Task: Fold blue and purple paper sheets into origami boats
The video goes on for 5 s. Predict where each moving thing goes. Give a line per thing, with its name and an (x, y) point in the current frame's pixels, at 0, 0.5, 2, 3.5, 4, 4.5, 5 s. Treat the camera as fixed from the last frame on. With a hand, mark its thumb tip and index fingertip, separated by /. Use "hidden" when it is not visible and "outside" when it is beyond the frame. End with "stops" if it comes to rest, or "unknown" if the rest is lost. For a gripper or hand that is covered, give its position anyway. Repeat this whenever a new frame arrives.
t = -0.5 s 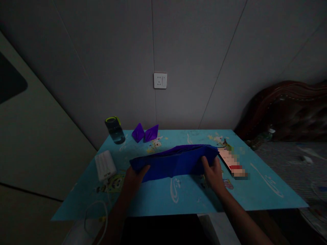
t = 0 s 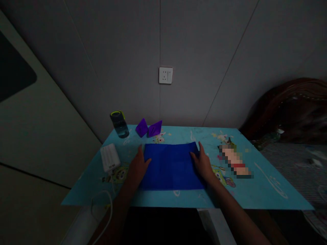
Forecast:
purple origami boat sheet: (155, 129) (155, 129) (152, 129) (164, 144) (169, 144) (172, 146) (169, 146)
left hand: (149, 158)/(143, 146) (161, 167)/(169, 161) (166, 171)/(167, 159) (155, 142)/(157, 142) (162, 144)/(162, 139) (166, 148)/(168, 142) (161, 147)/(161, 141)
right hand: (191, 152)/(199, 143) (183, 158)/(184, 150) (147, 142)/(151, 136) (168, 157)/(165, 156) (174, 148)/(173, 145) (174, 150)/(174, 147) (173, 147)/(174, 145)

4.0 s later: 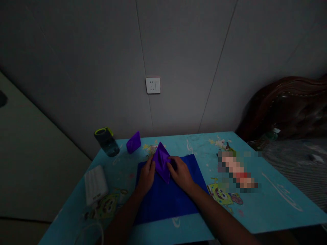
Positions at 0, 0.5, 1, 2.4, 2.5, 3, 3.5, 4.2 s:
purple origami boat sheet: (162, 162) (167, 165) (164, 164) (158, 170) (159, 169) (164, 166) (168, 167) (162, 168)
left hand: (155, 161)/(156, 154) (160, 166)/(162, 158) (154, 164)/(155, 157) (158, 170)/(153, 164) (158, 168)/(154, 165) (157, 167)/(157, 162) (157, 169)/(157, 157) (150, 165)/(153, 160)
right hand: (169, 163)/(167, 160) (169, 165)/(170, 162) (168, 162)/(169, 160) (168, 170)/(161, 168) (169, 168)/(162, 166) (172, 162)/(168, 159) (172, 159)/(176, 157) (172, 160)/(168, 161)

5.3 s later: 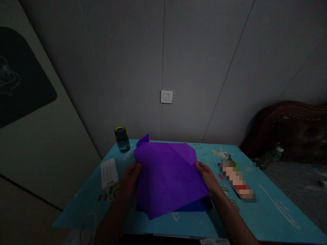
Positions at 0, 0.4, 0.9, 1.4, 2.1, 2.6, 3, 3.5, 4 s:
purple origami boat sheet: (170, 178) (176, 184) (175, 191) (171, 182) (172, 181) (171, 181) (172, 181) (168, 184) (168, 184)
left hand: (142, 164)/(146, 166) (148, 172)/(147, 162) (145, 180)/(145, 166) (144, 180)/(145, 169) (144, 197)/(145, 188) (146, 196)/(147, 191) (145, 196)/(148, 191) (151, 194)/(156, 186) (175, 193)/(175, 177)
right hand: (194, 163)/(193, 166) (202, 169)/(200, 172) (197, 163)/(197, 166) (190, 161)/(190, 160) (205, 191)/(203, 183) (203, 197)/(202, 186) (204, 196)/(202, 185) (203, 197)/(194, 187) (196, 195)/(186, 187)

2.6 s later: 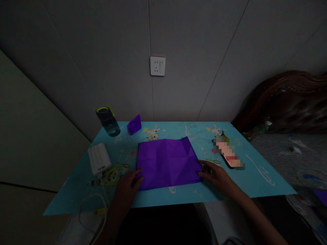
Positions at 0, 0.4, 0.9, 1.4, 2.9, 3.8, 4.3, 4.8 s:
purple origami boat sheet: (134, 125) (134, 125) (134, 125) (134, 125) (134, 122) (163, 143) (164, 142) (168, 143)
left hand: (142, 177)/(143, 171) (141, 176)/(144, 171) (147, 174)/(152, 166) (171, 170)/(170, 156) (160, 156)/(163, 145) (161, 150)/(162, 140) (158, 148)/(161, 142) (160, 148)/(162, 148)
right hand: (199, 172)/(197, 162) (199, 170)/(197, 161) (197, 171)/(189, 163) (192, 170)/(181, 164) (139, 132)/(140, 132) (168, 149)/(168, 143) (172, 148)/(169, 144) (174, 145)/(174, 150)

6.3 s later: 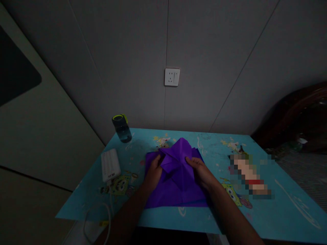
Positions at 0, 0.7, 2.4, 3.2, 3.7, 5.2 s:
purple origami boat sheet: (178, 167) (177, 172) (176, 163) (180, 180) (179, 201) (182, 176)
left hand: (167, 161)/(168, 153) (175, 168)/(173, 157) (163, 160)/(164, 154) (142, 167)/(143, 155) (152, 171)/(152, 160) (156, 194)/(157, 187)
right hand: (185, 158)/(187, 167) (179, 163)/(177, 161) unknown

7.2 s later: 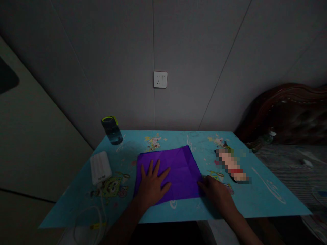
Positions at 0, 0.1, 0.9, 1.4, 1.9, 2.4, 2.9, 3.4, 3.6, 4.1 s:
stack of blue and purple paper sheets: hidden hidden hidden (172, 147) (166, 175) stops
purple origami boat sheet: (169, 174) (169, 174) (169, 176) (170, 163) (188, 198) hidden hidden hidden hidden hidden
left hand: (169, 183)/(170, 168) (168, 184)/(170, 169) (145, 170)/(140, 159) (139, 165)/(140, 161) (139, 206)/(150, 191) (152, 185)/(153, 185) (160, 185)/(164, 170) (161, 184)/(165, 171) (156, 176)/(160, 166) (160, 205)/(162, 183)
right hand: (201, 182)/(204, 186) (201, 182)/(202, 180) (190, 166)/(189, 162) (198, 160)/(197, 155) (201, 173)/(191, 170) (169, 177)/(165, 165) (170, 184)/(167, 168) unknown

